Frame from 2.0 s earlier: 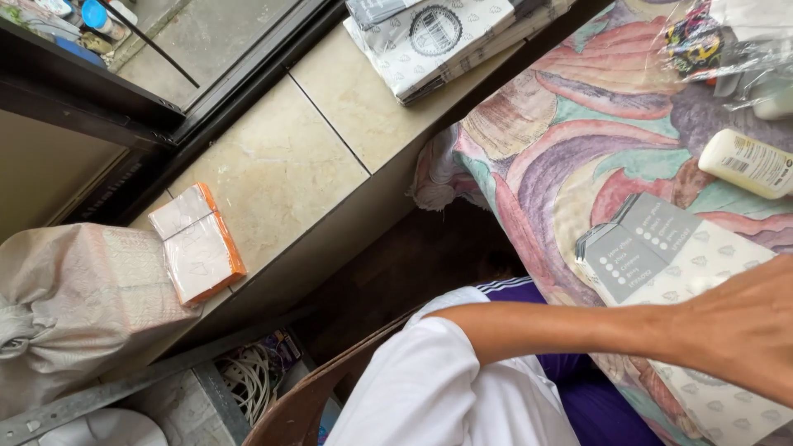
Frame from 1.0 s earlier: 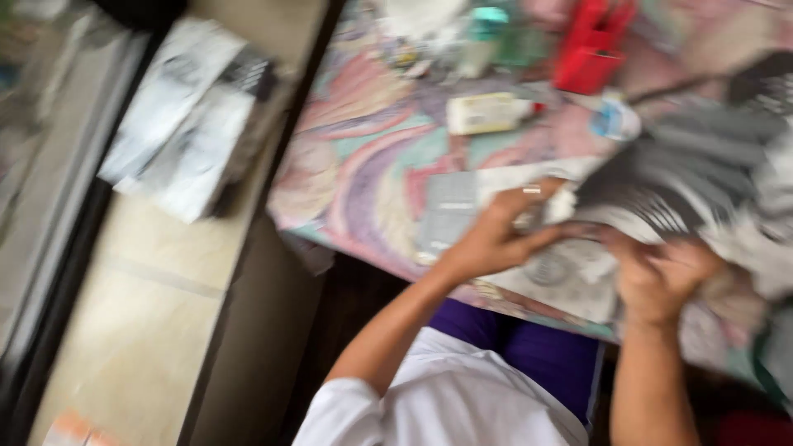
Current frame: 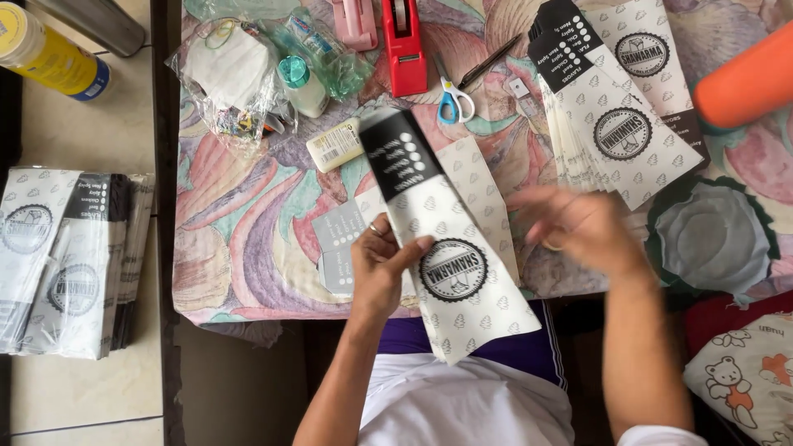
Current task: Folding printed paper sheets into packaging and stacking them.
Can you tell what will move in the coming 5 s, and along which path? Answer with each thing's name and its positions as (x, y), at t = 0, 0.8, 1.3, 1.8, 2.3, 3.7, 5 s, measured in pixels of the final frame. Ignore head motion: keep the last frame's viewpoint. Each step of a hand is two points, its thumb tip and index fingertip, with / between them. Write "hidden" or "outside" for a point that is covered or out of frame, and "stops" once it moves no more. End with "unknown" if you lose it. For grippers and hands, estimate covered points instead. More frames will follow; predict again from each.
bundle of folded shawarma wrappers: (444, 242) (422, 244) (475, 279) (503, 293) (540, 315) (713, 45) (444, 231)
fanned stack of folded shawarma wrappers: (607, 109) (575, 94) (581, 105) stops
left hand: (430, 240)/(419, 224) (408, 243)/(396, 218) (466, 282)/(469, 260) (493, 299)/(511, 265) (482, 300)/(491, 295) (356, 252)/(348, 229) (440, 254)/(478, 193)
right hand: (530, 224)/(526, 199) (540, 132)/(622, 76) (552, 237)/(551, 184) (545, 260)/(524, 254) (622, 397)/(609, 321) (734, 51)/outside (517, 232)/(515, 206)

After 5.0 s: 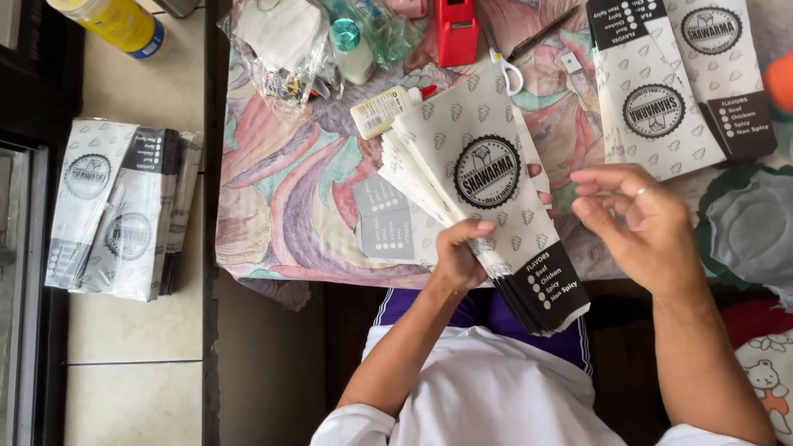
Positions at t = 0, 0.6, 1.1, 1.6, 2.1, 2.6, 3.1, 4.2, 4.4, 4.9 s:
bundle of folded shawarma wrappers: (496, 204) (500, 209) (527, 216) outside (703, 32) (705, 58) hidden hidden hidden hidden
left hand: (491, 227)/(533, 169) (471, 219)/(473, 181) (459, 208)/(461, 193) (413, 207)/(412, 191) (398, 214)/(397, 199) (388, 207)/(382, 190) (395, 251)/(371, 214) (384, 263)/(360, 214) (390, 259)/(369, 230) (391, 256)/(368, 231)
right hand: (573, 210)/(572, 183) (539, 253)/(537, 217) (565, 248)/(565, 207) outside (731, 88)/(737, 49) (693, 79)/(732, 46) unknown

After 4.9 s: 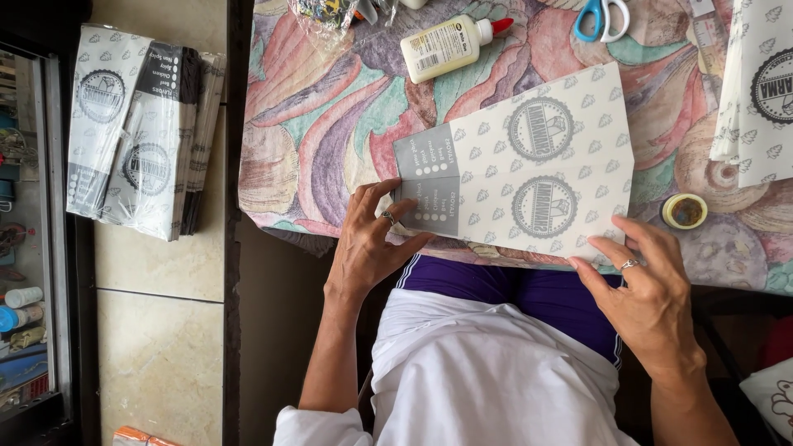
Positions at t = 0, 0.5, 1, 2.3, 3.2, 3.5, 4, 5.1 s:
left hand: (434, 231)/(413, 202) (435, 232)/(412, 204) (441, 235)/(420, 203) (455, 236)/(451, 216) (455, 234)/(451, 214) (457, 234)/(452, 215) (457, 233)/(451, 214) (460, 212)/(453, 214)
right hand: (575, 257)/(594, 240) (550, 259)/(563, 239) (543, 250)/(550, 241) (540, 247)/(550, 241) (543, 249)/(550, 240) (546, 240)/(551, 238) (547, 240)/(551, 239) (561, 232)/(559, 240)

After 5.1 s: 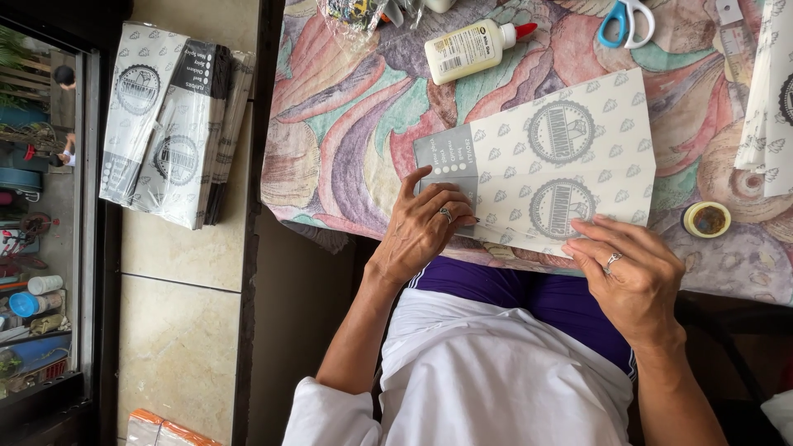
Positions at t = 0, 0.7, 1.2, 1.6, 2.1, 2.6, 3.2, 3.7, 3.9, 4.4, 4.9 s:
left hand: (476, 209)/(468, 211) (474, 214)/(465, 214) (481, 233)/(470, 211) (478, 232)/(469, 210) (478, 234)/(469, 210) (479, 233)/(468, 210) (505, 248)/(490, 218) (515, 230)/(505, 230) (516, 229)/(507, 227) (508, 230)/(501, 225) (495, 219)/(494, 220)
right hand: (576, 233)/(573, 241) (569, 232)/(573, 240) (570, 233)/(575, 238) (569, 238)/(573, 238) (562, 249)/(571, 238) (566, 246)/(572, 238) (567, 241)/(574, 239) (563, 244)/(574, 238) (569, 240)/(572, 240) (577, 227)/(580, 233) (537, 233)/(542, 221)

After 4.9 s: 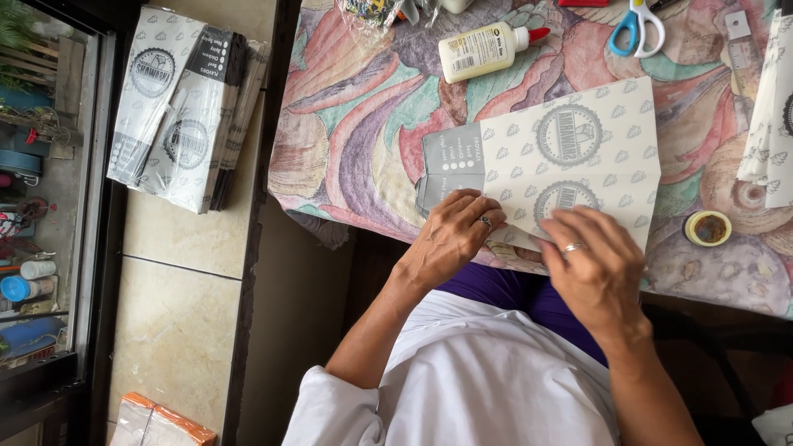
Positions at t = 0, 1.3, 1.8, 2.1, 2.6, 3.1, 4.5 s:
left hand: (501, 217)/(501, 218) (439, 201)/(435, 194) (447, 211)/(447, 210) (445, 217)/(445, 216) (432, 218)/(433, 209) (430, 221)/(429, 204) (424, 193)/(421, 184)
right hand: (541, 235)/(547, 222) (521, 219)/(528, 223) (505, 231)/(507, 228) (503, 233)/(503, 234) (504, 232)/(502, 233) (504, 230)/(500, 233) (512, 225)/(515, 226)

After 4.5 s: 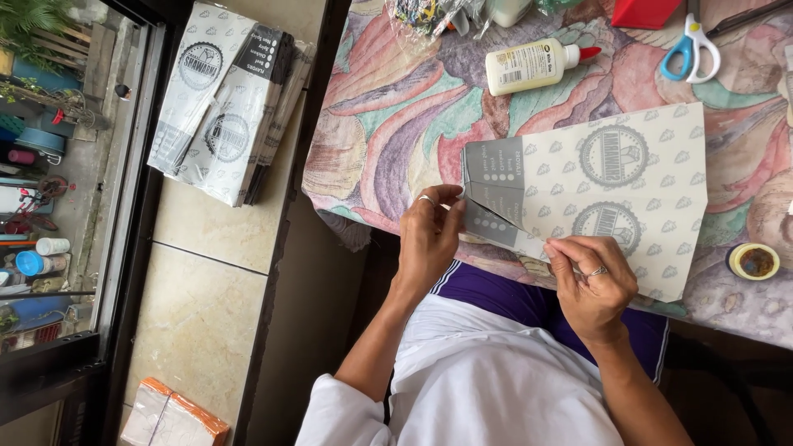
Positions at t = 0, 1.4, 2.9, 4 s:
unfolded printed wrapper sheet: (592, 192) (700, 168) (607, 191) (607, 192)
left hand: (461, 202)/(458, 193) (503, 204)/(500, 208) (485, 218)/(475, 173) (484, 204)/(476, 172)
right hand: (549, 241)/(552, 242) (656, 234)/(641, 244) (680, 225)/(725, 200) (681, 227)/(716, 210)

